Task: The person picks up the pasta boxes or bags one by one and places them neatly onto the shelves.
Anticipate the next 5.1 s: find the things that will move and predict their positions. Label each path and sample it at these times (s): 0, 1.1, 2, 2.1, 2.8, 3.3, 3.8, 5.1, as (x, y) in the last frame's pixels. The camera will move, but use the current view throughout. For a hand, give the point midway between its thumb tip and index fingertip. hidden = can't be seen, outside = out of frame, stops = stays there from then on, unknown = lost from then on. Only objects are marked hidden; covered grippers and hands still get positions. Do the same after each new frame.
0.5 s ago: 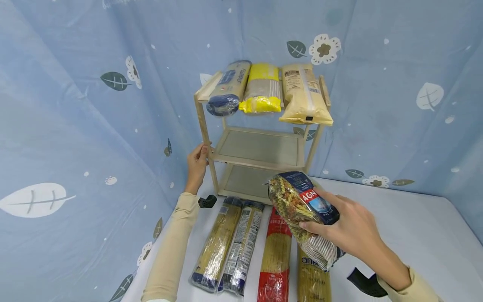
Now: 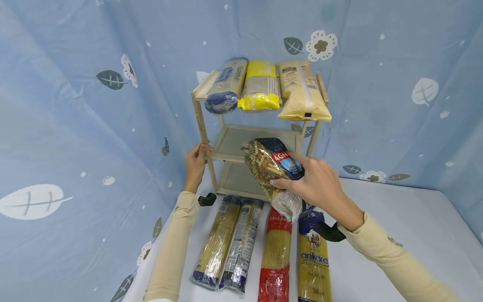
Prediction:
Agnesi tricolor pasta bag: (274, 174) (280, 140) (278, 143) (278, 143) (285, 140) stops
right hand: (278, 166) (277, 119) (275, 126) (273, 126) (271, 148) (289, 172) (302, 203) (305, 263)

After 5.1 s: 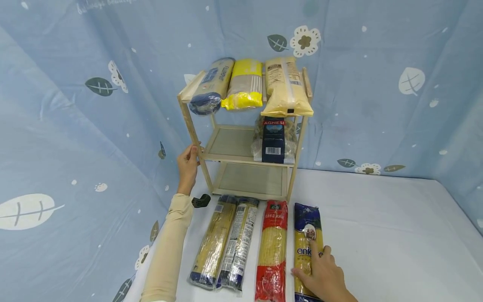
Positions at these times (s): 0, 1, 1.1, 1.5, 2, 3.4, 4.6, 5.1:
blue and yellow Ankara spaghetti pack: (308, 250) (310, 252) (309, 250) (305, 250) (282, 247) (237, 159) (237, 144) (236, 147)
right hand: (300, 257) (306, 256) (305, 255) (297, 256) (276, 254) (232, 158) (228, 139) (235, 146)

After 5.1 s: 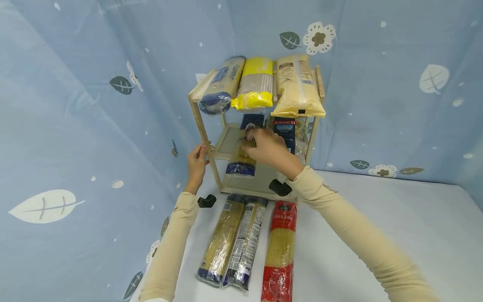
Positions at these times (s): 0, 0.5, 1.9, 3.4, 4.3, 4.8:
clear spaghetti pack with dark blue ends: (222, 239) (222, 239) (226, 234) (224, 209) (233, 189) (235, 184)
left hand: (206, 144) (208, 174) (221, 248) (219, 217) (229, 188) (233, 184)
right hand: (244, 146) (290, 140) (315, 121) stops

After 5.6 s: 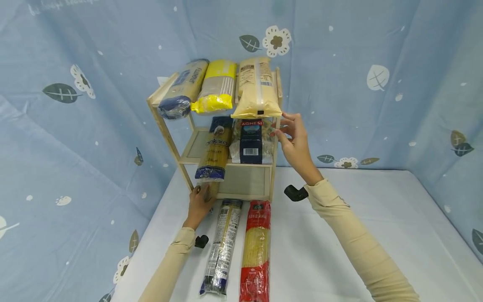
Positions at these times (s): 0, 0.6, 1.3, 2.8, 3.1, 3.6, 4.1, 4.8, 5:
spaghetti pack with white printed label: (222, 246) (222, 246) (222, 246) (226, 239) (222, 239) (222, 229) (222, 211) (224, 194) (225, 190)
left hand: (209, 192) (202, 198) (209, 215) (223, 256) (219, 254) (220, 244) (218, 223) (221, 200) (222, 193)

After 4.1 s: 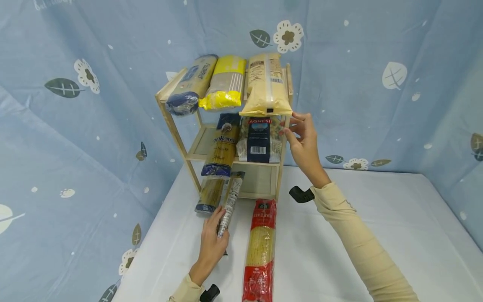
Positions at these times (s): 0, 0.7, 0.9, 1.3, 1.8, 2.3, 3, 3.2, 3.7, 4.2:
spaghetti pack with white printed label: (227, 209) (230, 192) (231, 188) (234, 185) (238, 185) (238, 185) (238, 187) (237, 188) (232, 190) (232, 190)
left hand: (224, 221) (226, 198) (228, 191) (233, 187) (236, 189) (238, 192) (239, 191) (240, 197) (245, 235) (271, 272)

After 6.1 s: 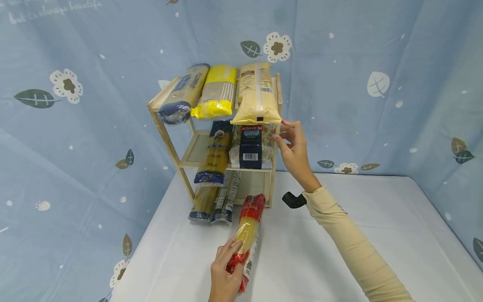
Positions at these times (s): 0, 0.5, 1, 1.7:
red spaghetti pack: (246, 241) (248, 219) (246, 198) (248, 190)
left hand: (240, 255) (242, 232) (243, 205) (250, 196)

